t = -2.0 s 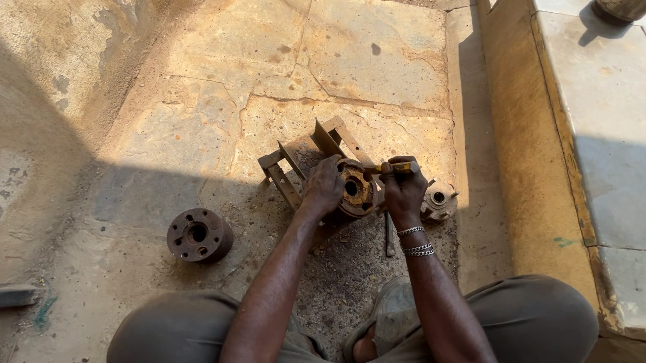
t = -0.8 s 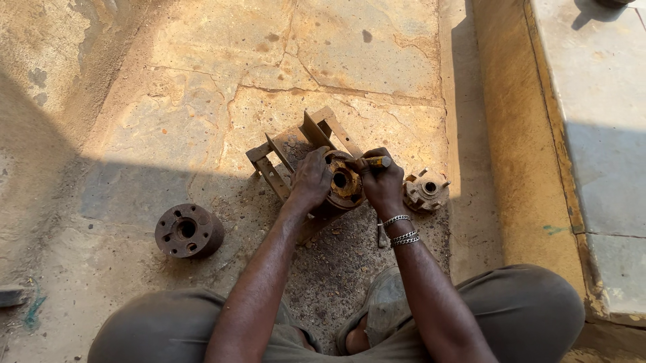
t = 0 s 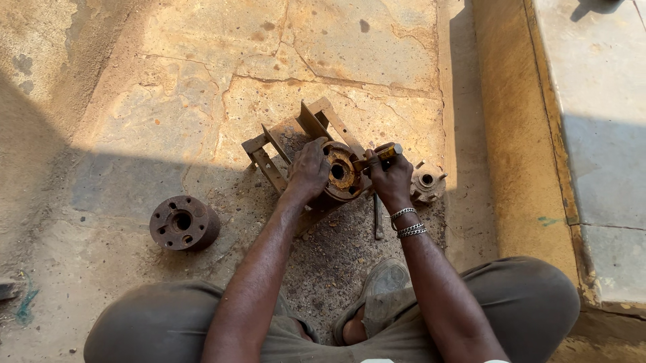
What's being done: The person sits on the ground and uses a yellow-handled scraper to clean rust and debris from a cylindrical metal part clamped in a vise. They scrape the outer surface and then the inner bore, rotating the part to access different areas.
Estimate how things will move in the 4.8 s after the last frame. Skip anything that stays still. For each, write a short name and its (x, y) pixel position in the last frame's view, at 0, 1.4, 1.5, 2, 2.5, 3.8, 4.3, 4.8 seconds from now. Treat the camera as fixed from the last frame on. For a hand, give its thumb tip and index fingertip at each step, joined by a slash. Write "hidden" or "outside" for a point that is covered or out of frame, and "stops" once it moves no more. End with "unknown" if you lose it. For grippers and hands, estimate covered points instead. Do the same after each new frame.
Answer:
yellow chisel scraper: (382, 154) (374, 155) (356, 164) (367, 155) (375, 146) (378, 158) (371, 158) (383, 157)
left hand: (326, 164)/(323, 139) (323, 150)/(324, 139) (319, 148)/(324, 139) (319, 148)/(322, 139) (320, 148)/(322, 139) (322, 146)/(325, 152) (323, 144)/(326, 148) (319, 142)/(323, 146)
right hand: (377, 149)/(382, 152) (361, 156)/(369, 146) (348, 159)/(357, 151) (353, 156)/(361, 149) (362, 145)/(368, 141) (355, 152)/(367, 149) (360, 158)/(371, 159) (367, 148)/(372, 147)

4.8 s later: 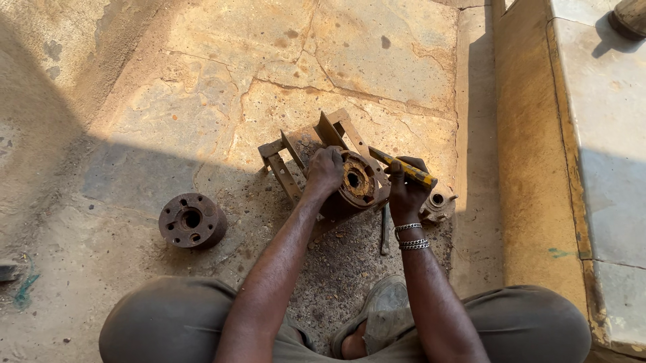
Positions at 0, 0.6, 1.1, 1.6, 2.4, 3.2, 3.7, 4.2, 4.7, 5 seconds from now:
yellow chisel scraper: (403, 167) (405, 162) (399, 161) (390, 161) (386, 166) (400, 163) (389, 165) (400, 160) (403, 164) (390, 167)
right hand: (388, 157)/(392, 157) (389, 155)/(393, 154) (380, 155)/(386, 155) (377, 155)/(387, 157) (377, 168)/(382, 160) (385, 156)/(386, 159) (380, 159)/(383, 163) (391, 154)/(392, 159) (393, 155)/(397, 161) (378, 155)/(381, 159)

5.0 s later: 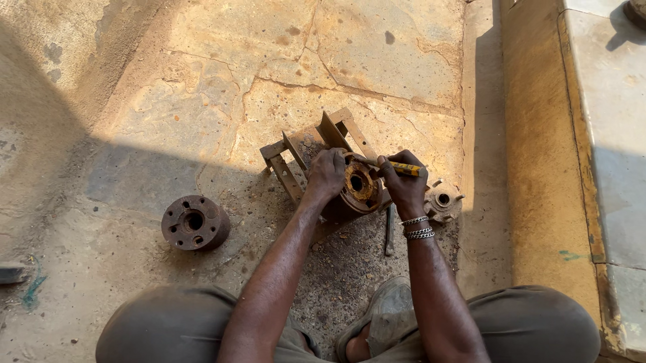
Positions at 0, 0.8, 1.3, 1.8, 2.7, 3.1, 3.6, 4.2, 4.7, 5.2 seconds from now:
yellow chisel scraper: (394, 166) (409, 160) (402, 165) (406, 161) (403, 162) (383, 177) (402, 168) (400, 168) (436, 170) (367, 190)
left hand: (339, 150)/(342, 151) (339, 151)/(338, 162) (342, 148)/(343, 150) (340, 152)/(341, 162) (330, 147)/(341, 147) (329, 145)/(338, 148) (328, 157)/(325, 152) (344, 171)/(338, 155) (323, 184)/(316, 182) (317, 183)/(328, 187)
right hand: (381, 154)/(385, 158) (396, 155)/(398, 160) (391, 152)/(396, 158) (399, 155)/(397, 158) (396, 164)/(396, 162) (379, 180)/(380, 173) (398, 159)/(399, 160) (405, 157)/(400, 155) (408, 158)/(415, 165) (357, 195)/(371, 174)

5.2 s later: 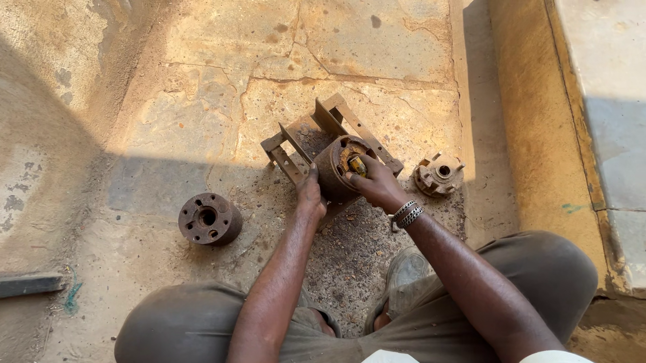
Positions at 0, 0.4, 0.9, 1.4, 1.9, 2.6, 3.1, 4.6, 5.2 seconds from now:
yellow chisel scraper: (356, 164) (350, 166) (402, 191) (390, 207) (395, 187) (395, 188) (383, 188) (380, 206) (438, 225)
rusty hollow cylindrical housing: (343, 168) (341, 170) (353, 134) (349, 165) (345, 159) (349, 162) (345, 166) (335, 146) (334, 147)
left hand: (312, 168)/(324, 171) (305, 171)/(317, 177) (387, 155)/(373, 154) (359, 178)/(353, 168) (342, 174)/(348, 175) (344, 160)/(314, 139) (334, 172)/(313, 153) (305, 143)/(304, 123) (304, 146)/(297, 133)
right hand: (347, 170)/(359, 150) (334, 183)/(352, 154) (408, 144)/(390, 158) (375, 162)/(373, 182) (371, 165)/(376, 177) (377, 167)/(379, 167) (367, 174)/(372, 173) (374, 215)/(381, 212) (402, 188)/(407, 186)

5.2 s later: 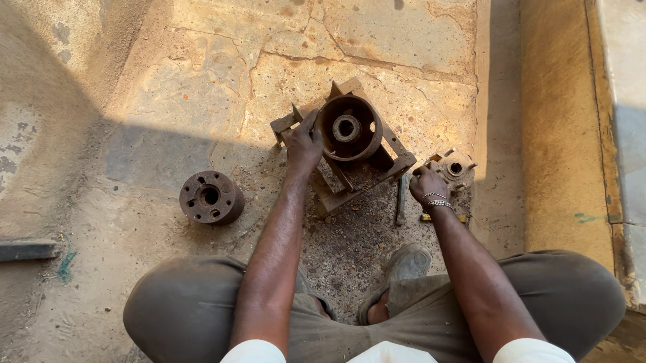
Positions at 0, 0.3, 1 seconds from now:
rusty hollow cylindrical housing: (347, 129) (344, 131) (330, 140)
left hand: (318, 126)/(311, 111) (308, 138)/(303, 147) (306, 135)/(307, 138)
right hand: (412, 178)/(417, 176) (396, 126)/(397, 127) (367, 147)/(357, 144)

